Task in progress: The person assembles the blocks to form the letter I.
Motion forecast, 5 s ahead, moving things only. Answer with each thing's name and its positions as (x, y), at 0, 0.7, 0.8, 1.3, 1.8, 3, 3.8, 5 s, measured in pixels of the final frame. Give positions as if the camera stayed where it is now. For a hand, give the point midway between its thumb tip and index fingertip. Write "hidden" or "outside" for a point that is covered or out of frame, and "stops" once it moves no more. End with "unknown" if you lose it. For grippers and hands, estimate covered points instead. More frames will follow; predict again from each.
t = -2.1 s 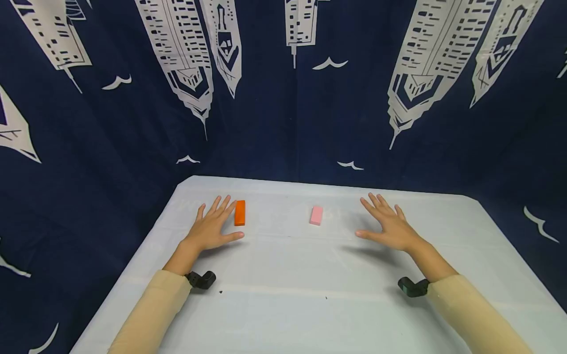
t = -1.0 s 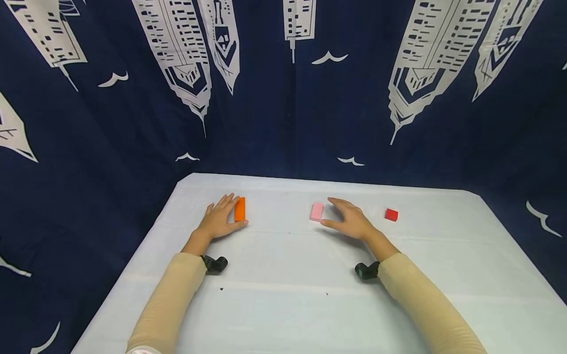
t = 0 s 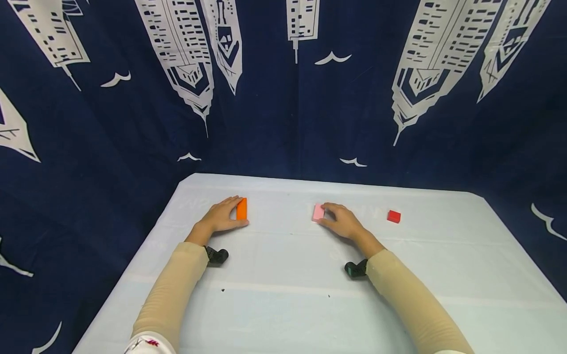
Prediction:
long orange block: (242, 209) (242, 209) (242, 209) (242, 210) (242, 209) (268, 218) (290, 229) (314, 240)
left hand: (251, 210) (252, 210) (252, 210) (252, 209) (252, 209) (277, 219) (300, 230) (325, 241)

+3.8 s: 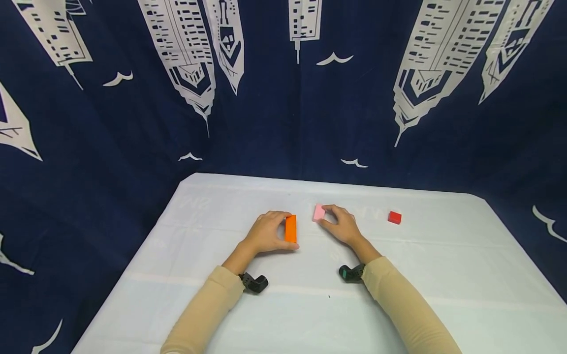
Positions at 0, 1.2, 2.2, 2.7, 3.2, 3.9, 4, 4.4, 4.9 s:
long orange block: (291, 229) (315, 240) stops
pink rectangular block: (319, 212) (319, 212) (320, 213) (321, 213) (323, 215) (319, 223) (319, 226) (319, 236) (319, 250)
left hand: (301, 231) (325, 242) (321, 235) unknown
right hand: (327, 214) (327, 214) (328, 216) (330, 214) (331, 216) (327, 226) (327, 227) (328, 238) (328, 253)

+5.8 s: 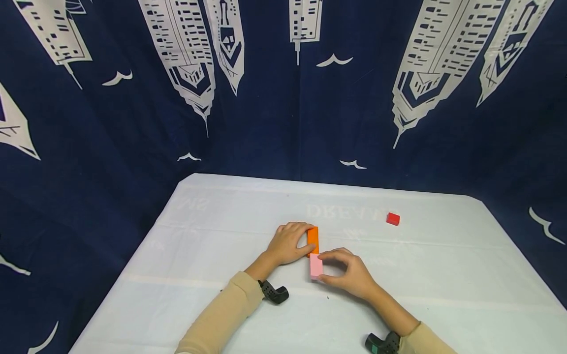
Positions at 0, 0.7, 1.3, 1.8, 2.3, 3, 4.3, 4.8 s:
left hand: (320, 236) (320, 236) (320, 236) (320, 236) (320, 236) (320, 236) (319, 252) (319, 254)

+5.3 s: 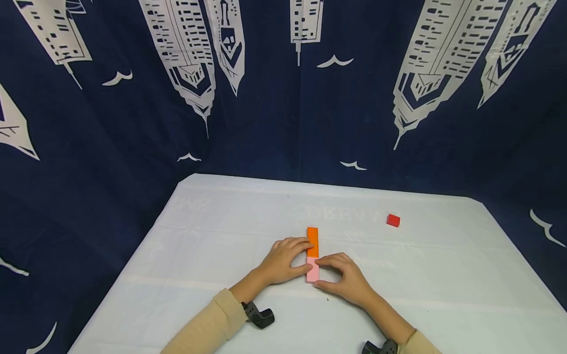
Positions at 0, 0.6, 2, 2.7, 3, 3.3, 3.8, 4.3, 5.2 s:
right hand: (321, 273) (323, 269) (352, 233) (382, 217) (390, 215) (394, 213) (399, 214) (399, 217) (397, 218)

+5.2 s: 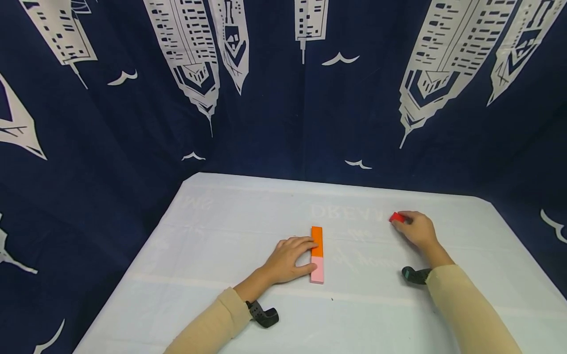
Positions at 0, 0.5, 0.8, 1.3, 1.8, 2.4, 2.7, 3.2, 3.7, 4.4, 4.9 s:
small red square block: (397, 217) (386, 213) (379, 212) (370, 210) (358, 209) (344, 210) (337, 211) (329, 212) (321, 214) stops
right hand: (403, 218) (392, 213) (386, 212) (376, 211) (365, 210) (349, 211) (343, 212) (335, 213) (326, 214) (323, 217) (323, 218)

